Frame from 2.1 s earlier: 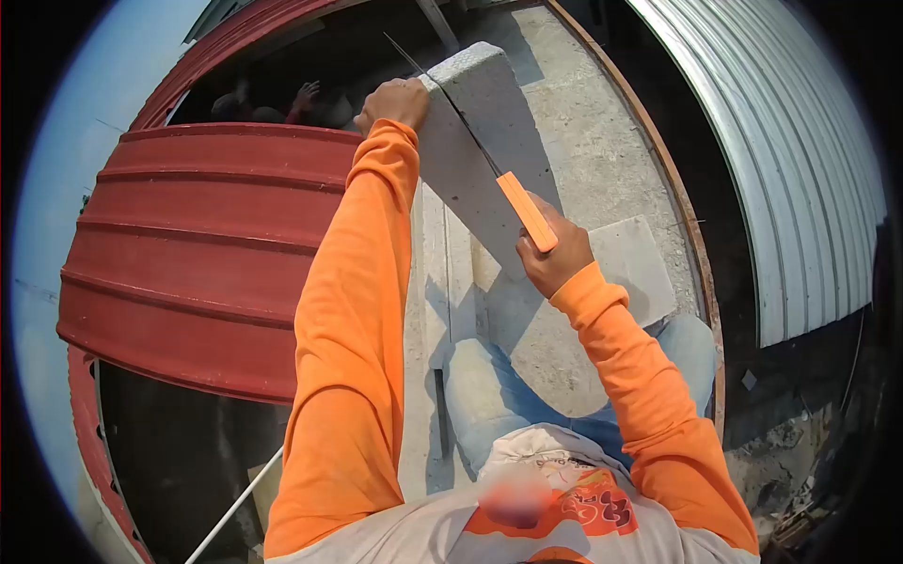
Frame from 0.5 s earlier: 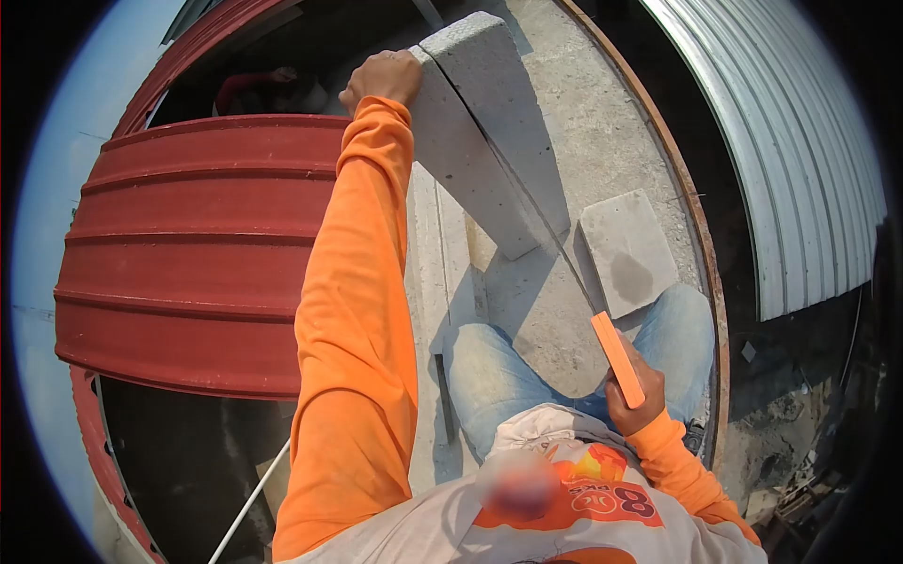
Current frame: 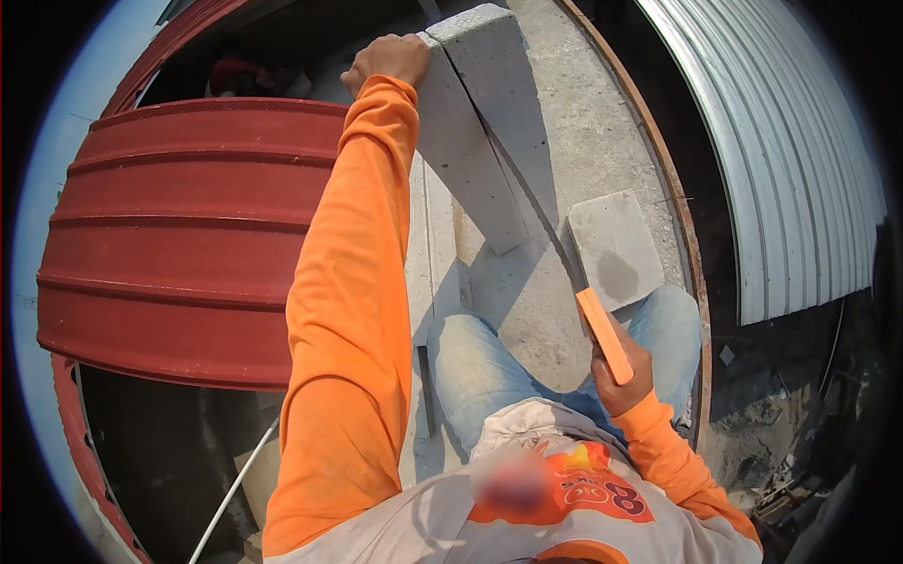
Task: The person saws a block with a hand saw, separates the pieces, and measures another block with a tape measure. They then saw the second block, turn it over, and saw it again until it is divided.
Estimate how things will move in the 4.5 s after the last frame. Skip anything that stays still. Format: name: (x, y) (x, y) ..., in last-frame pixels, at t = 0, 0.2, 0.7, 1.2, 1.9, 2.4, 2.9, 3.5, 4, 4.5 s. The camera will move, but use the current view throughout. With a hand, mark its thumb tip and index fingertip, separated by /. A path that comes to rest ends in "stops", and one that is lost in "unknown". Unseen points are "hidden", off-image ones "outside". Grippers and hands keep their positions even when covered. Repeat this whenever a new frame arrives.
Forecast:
hand saw with orange handle: (564, 261) (503, 161) (525, 210) (532, 235) (520, 181) (526, 184) (529, 193) (586, 302) (582, 296) (585, 305)
long grey concrete block piece: (466, 155) (459, 161) hidden hidden (475, 178) (467, 163) (464, 158) (475, 156) (464, 153) (468, 148)
long grey concrete block piece: (511, 120) (503, 111) hidden hidden (531, 125) (532, 129) (527, 126) (528, 127) (517, 119) (516, 116)
right hand: (595, 353)/(595, 304) (534, 225)/(530, 185) (557, 277)/(551, 238) (569, 311)/(561, 269) (544, 239)/(543, 201) (539, 231)/(538, 192) (542, 238)/(542, 202) (602, 363)/(600, 312) (602, 358)/(600, 313) (608, 375)/(607, 329)

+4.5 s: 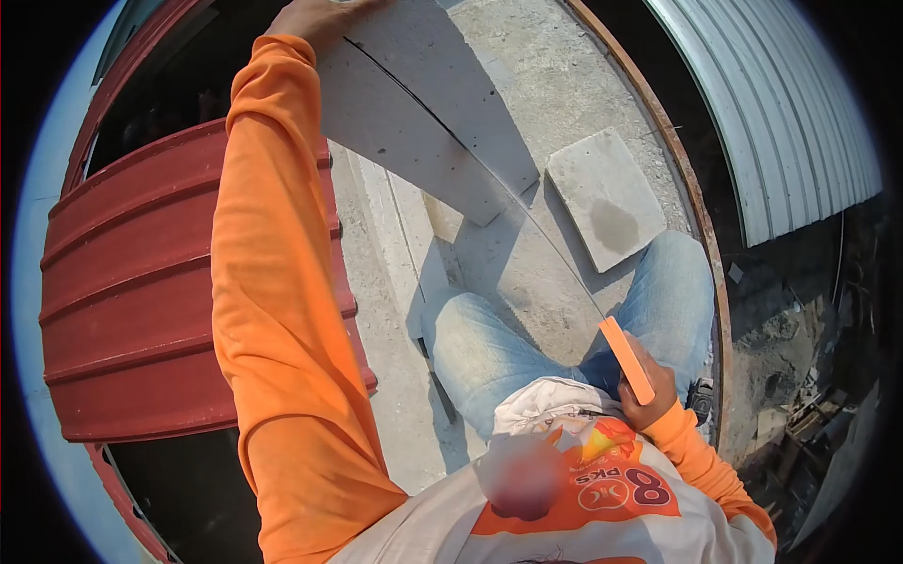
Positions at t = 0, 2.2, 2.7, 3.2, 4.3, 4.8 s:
hand saw with orange handle: (581, 286) hidden hidden (512, 201) (529, 226) (538, 236)
long grey concrete block piece: (449, 78) hidden hidden (450, 99) (442, 87) (442, 90)

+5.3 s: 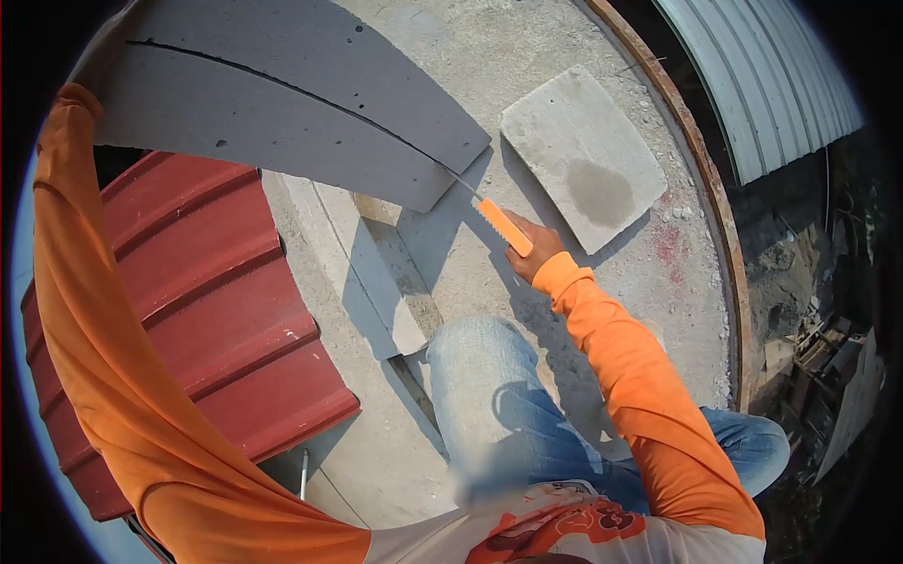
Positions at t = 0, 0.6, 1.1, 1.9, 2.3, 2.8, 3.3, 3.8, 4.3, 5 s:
hand saw with orange handle: (483, 203) (508, 234) (493, 216) (654, 165) (533, 135) stops
long grey concrete block piece: (268, 127) (288, 132) (274, 127) (222, 187) (200, 330) outside (287, 517) (321, 426) (326, 373) (327, 261)
long grey concrete block piece: (317, 54) (339, 68) (331, 64) (272, 73) (224, 155) (431, 319) (562, 330) (555, 325) (551, 331) (529, 349)
left hand: (155, 3)/(150, 21) (157, 8)/(150, 26) (154, 9)/(146, 27) (109, 47)/(117, 78) (72, 206)/(65, 211) outside/(227, 548) outside/(247, 528) (264, 495)/(252, 479) (339, 472)/(357, 461) (356, 348)/(366, 346)
right hand: (520, 255)/(508, 212) (554, 300)/(545, 256) (527, 267)/(521, 225) (699, 323)/(709, 280) (537, 271)/(548, 205) (458, 226)/(418, 241) (607, 300)/(540, 299) (581, 296)/(538, 290) (580, 301)/(539, 294) (523, 337)/(519, 326)

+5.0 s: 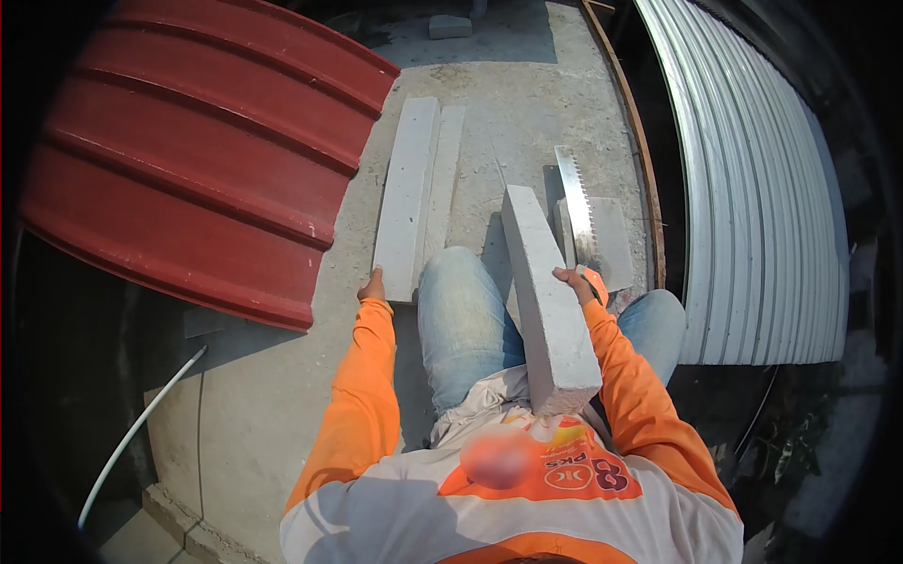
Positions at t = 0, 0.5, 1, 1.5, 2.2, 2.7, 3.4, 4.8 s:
hand saw with orange handle: (577, 214) (577, 214) (577, 214) (577, 214) (577, 214) (577, 214) (581, 229) (640, 251)
long grey concrete block piece: (406, 197) (408, 190) (398, 192) (404, 189) (399, 178) stops
long grey concrete block piece: (546, 289) (496, 192) (432, 179) (443, 187) (434, 192) (436, 194) stops
left hand: (375, 266)/(371, 277) (395, 246)/(372, 250) (378, 244)/(373, 250) (378, 244)/(373, 248) (383, 245)/(372, 248) (387, 246)/(372, 250) (388, 242)/(369, 250) (387, 244)/(364, 250)
right hand: (558, 267)/(547, 274) (497, 179)/(509, 175) (437, 188)/(453, 176) (453, 204)/(456, 193) (436, 212)/(452, 201) (433, 213)/(456, 205) (570, 305)/(591, 299) (633, 321)/(636, 319)

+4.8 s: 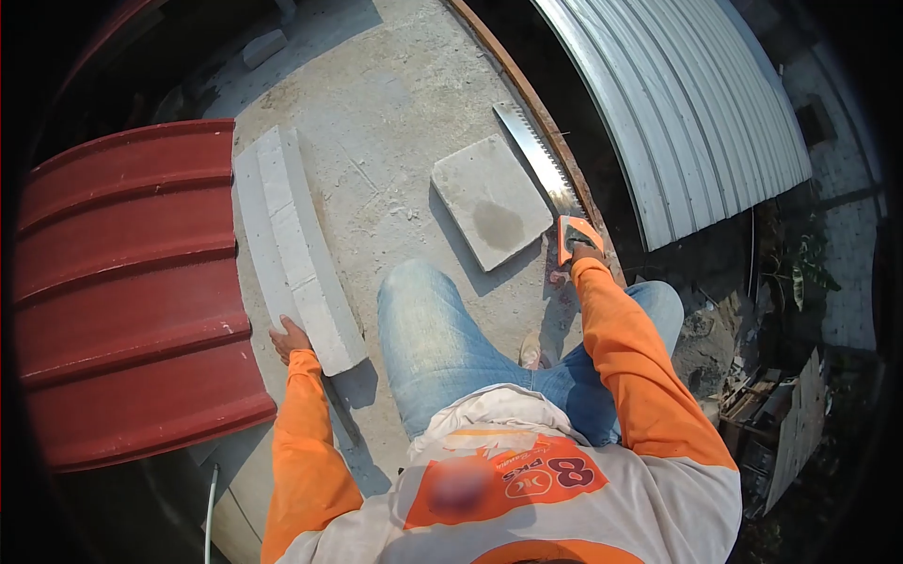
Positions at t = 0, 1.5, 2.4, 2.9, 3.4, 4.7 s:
hand saw with orange handle: (547, 176) (518, 165) stops
long grey concrete block piece: (262, 243) (264, 208) stops
black tape measure: hidden hidden hidden (584, 321) (330, 315) (385, 234)
left hand: (282, 317)/(269, 330) (284, 316)/(275, 330) (282, 320)/(275, 332) (282, 321)/(270, 330) (280, 327)/(259, 326) (405, 221)/(405, 226)
right hand: (573, 257)/(576, 252) (519, 217)/(532, 195) (608, 344)/(627, 328) (546, 290)/(545, 285) (304, 293)/(315, 293) (457, 190)/(460, 181)

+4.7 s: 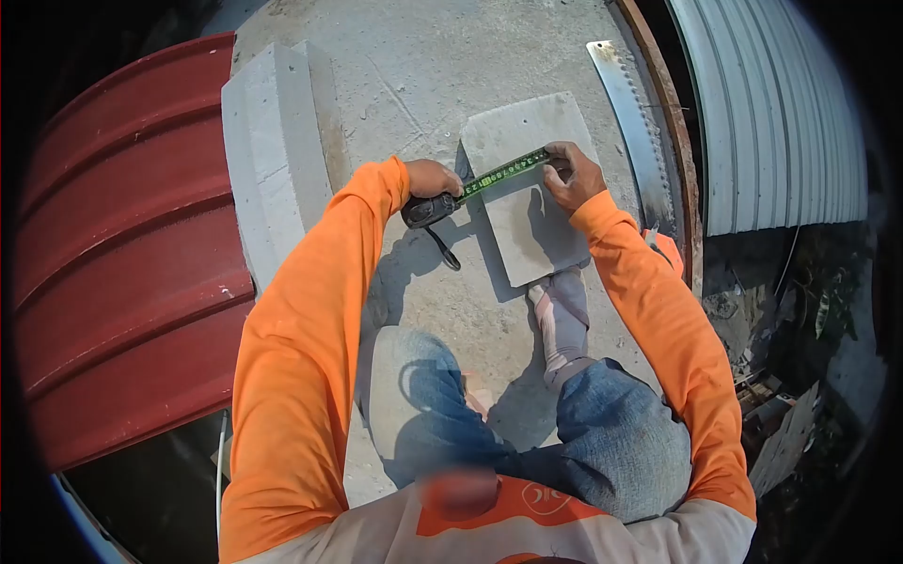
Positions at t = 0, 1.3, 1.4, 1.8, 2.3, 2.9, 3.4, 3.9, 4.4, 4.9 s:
black tape measure: (427, 210) (420, 160) (422, 158) (424, 161) (445, 223) (467, 288) (474, 304) (495, 327) (470, 429) (541, 444)
left hand: (458, 194)/(457, 198) (446, 144)/(454, 146) (448, 144)/(454, 145) (448, 146)/(451, 149) (472, 202)/(472, 208) (494, 259)/(492, 265) (502, 279)/(500, 285) (526, 315)/(531, 327) (491, 400)/(519, 347) (547, 406)/(555, 367)
right hand: (544, 164)/(550, 151) (515, 126)/(514, 117) (517, 129)/(517, 120) (522, 132)/(520, 123) (540, 190)/(541, 183) (560, 254)/(560, 244) (567, 278)/(566, 265) (609, 285)/(609, 276) (543, 400)/(543, 392) (567, 468)/(565, 410)

